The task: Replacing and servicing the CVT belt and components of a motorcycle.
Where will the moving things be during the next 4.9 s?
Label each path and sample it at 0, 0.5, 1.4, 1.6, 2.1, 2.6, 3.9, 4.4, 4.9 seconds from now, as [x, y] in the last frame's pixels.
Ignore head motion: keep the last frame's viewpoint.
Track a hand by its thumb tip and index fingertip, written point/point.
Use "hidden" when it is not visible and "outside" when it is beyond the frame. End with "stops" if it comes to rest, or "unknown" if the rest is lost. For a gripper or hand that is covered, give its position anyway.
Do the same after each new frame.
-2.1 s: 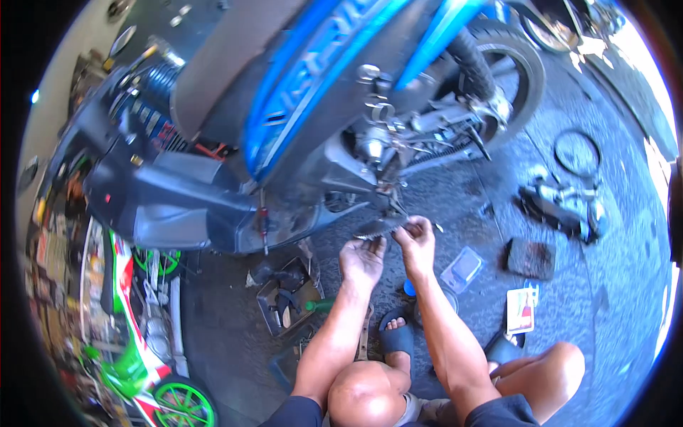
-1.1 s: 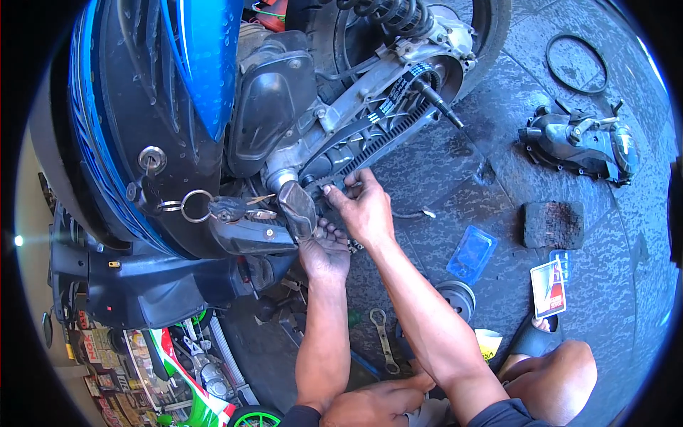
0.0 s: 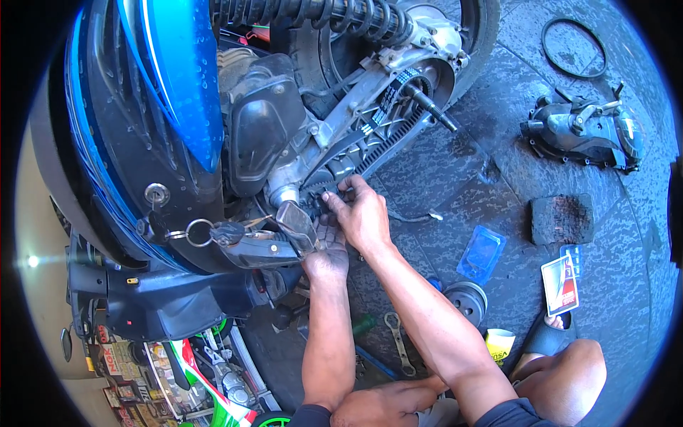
left hand: [293, 222]/[319, 217] [302, 219]/[318, 210] [292, 215]/[321, 206] [299, 212]/[325, 208] [397, 347]/[401, 348] [384, 374]/[383, 374] [359, 351]/[355, 351] [346, 356]/[351, 358] [376, 347]/[374, 347]
right hand: [330, 197]/[345, 191] [332, 197]/[345, 191] [328, 196]/[345, 190] [338, 195]/[352, 189] [415, 233]/[416, 233] [442, 234]/[446, 231] [462, 249]/[466, 244] [465, 251]/[469, 246] [455, 254]/[461, 248]

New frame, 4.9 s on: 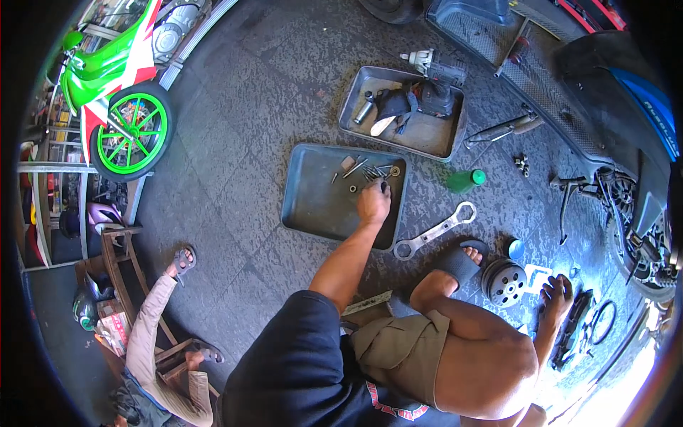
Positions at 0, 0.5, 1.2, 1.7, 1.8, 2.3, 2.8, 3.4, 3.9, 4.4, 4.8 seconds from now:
steel hex nut: hidden hidden hidden hidden hidden hidden hidden [584, 207] [593, 215] [607, 191] [606, 186]
thin metal washer: hidden hidden [548, 191] [572, 123] [572, 119] hidden hidden hidden hidden hidden hidden
left hand: [387, 186]/[382, 182] [387, 190]/[382, 193] [580, 214]/[578, 214] [610, 170]/[606, 169] [610, 168]/[605, 167] [614, 164]/[604, 163] [616, 167]/[603, 164] [607, 181]/[593, 198] [602, 218]/[582, 199] [563, 376]/[579, 336] [561, 368]/[574, 329]
right hand: [561, 276]/[557, 275] [526, 263]/[523, 260] [579, 223]/[573, 217] [585, 224]/[580, 215] [588, 226]/[583, 216] [591, 230]/[586, 220] unknown

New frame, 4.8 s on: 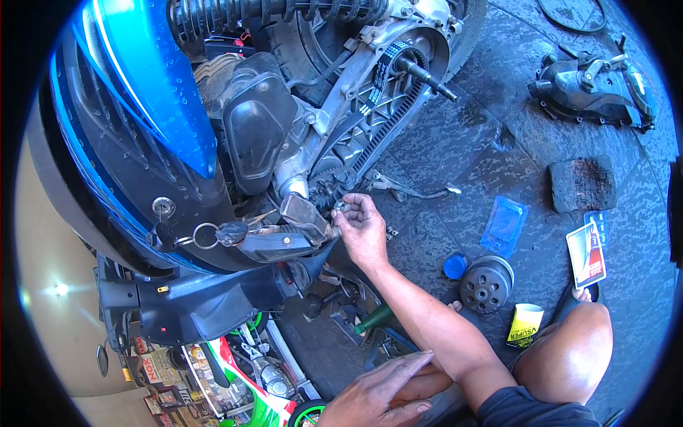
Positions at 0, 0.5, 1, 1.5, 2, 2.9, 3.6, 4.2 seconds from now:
steel hex nut: [339, 206] [336, 204] [336, 199] [332, 196] stops
right hand: [335, 212]/[344, 200] [333, 212]/[341, 198] [330, 205]/[341, 194] [327, 204]/[339, 193] [330, 193]/[342, 202] [348, 189]/[325, 208] [337, 189]/[322, 205] [341, 187]/[323, 204]

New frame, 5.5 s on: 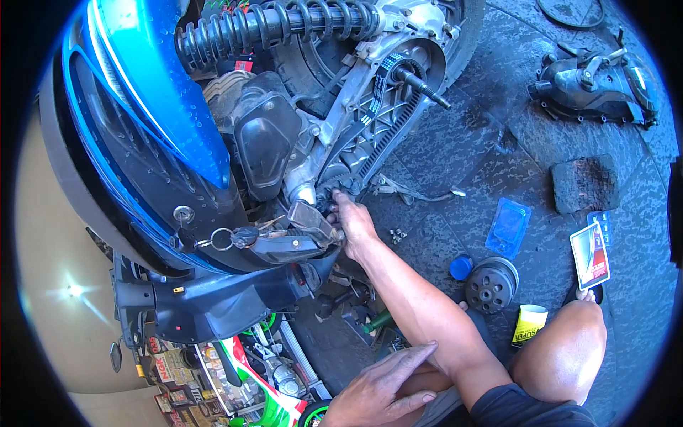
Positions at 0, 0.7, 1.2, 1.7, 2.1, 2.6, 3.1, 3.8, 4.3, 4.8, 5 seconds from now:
left hand: [433, 397]/[429, 348] [433, 394]/[431, 345] [435, 391]/[431, 344] [429, 379]/[428, 339] [432, 381]/[426, 334] [436, 383]/[429, 336] stops
right hand: [338, 191]/[329, 209] [347, 191]/[332, 204] [341, 189]/[332, 198] [341, 191]/[333, 206] [343, 186]/[333, 198] [339, 187]/[331, 204] [341, 186]/[331, 207] [343, 186]/[333, 201] [339, 191]/[341, 206] [348, 187]/[331, 205] [335, 195]/[344, 208]

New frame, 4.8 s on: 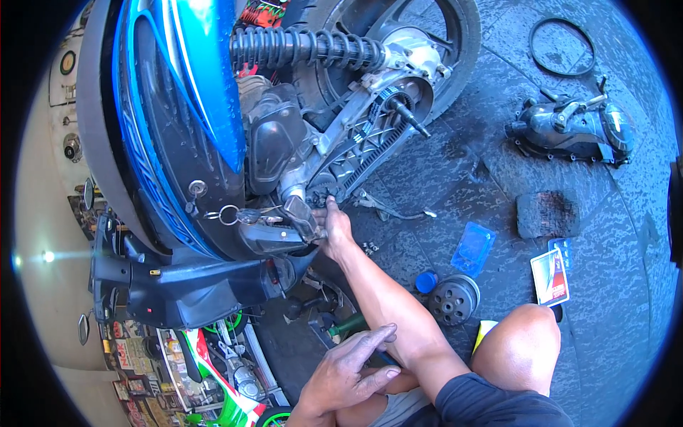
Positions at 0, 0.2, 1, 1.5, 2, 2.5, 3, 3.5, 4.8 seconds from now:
left hand: [397, 372]/[390, 327] [398, 372]/[390, 327] [395, 377]/[386, 333] [370, 399]/[376, 347] [396, 261]/[413, 257] [434, 141]/[447, 135] [366, 150]/[364, 131] [279, 23]/[283, 13] [303, 37]/[304, 28]
right hand: [330, 199]/[313, 213] [319, 204]/[325, 217] [319, 201]/[325, 216] [411, 197]/[412, 194] [439, 141]/[442, 113] [454, 134]/[439, 105] [443, 136]/[430, 102] [430, 134]/[428, 101] [421, 127]/[413, 99]

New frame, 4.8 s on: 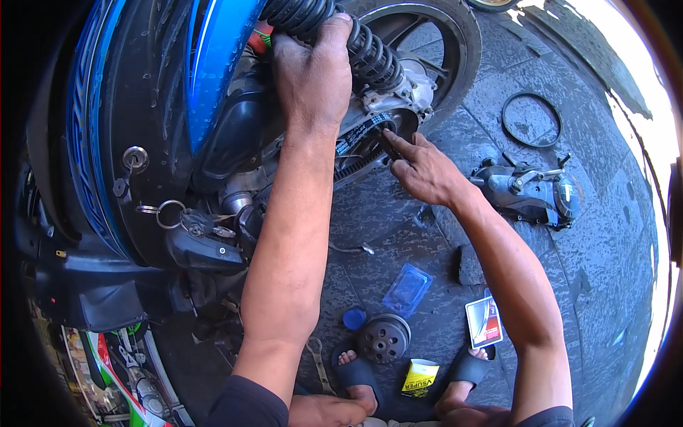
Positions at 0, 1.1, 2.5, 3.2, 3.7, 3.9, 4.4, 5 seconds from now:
left hand: [348, 20]/[344, 14] [358, 121]/[313, 80] [372, 224]/[362, 210] [372, 354]/[370, 349] [349, 375]/[349, 372] [352, 367]/[351, 363] [363, 356]/[360, 352] [412, 355]/[392, 310]
right hand: [398, 161]/[394, 131] [386, 146]/[388, 125] [418, 182]/[417, 142] [459, 338]/[456, 312] [408, 225]/[419, 171] [388, 170]/[403, 120] [465, 316]/[453, 296] [523, 339]/[519, 316]

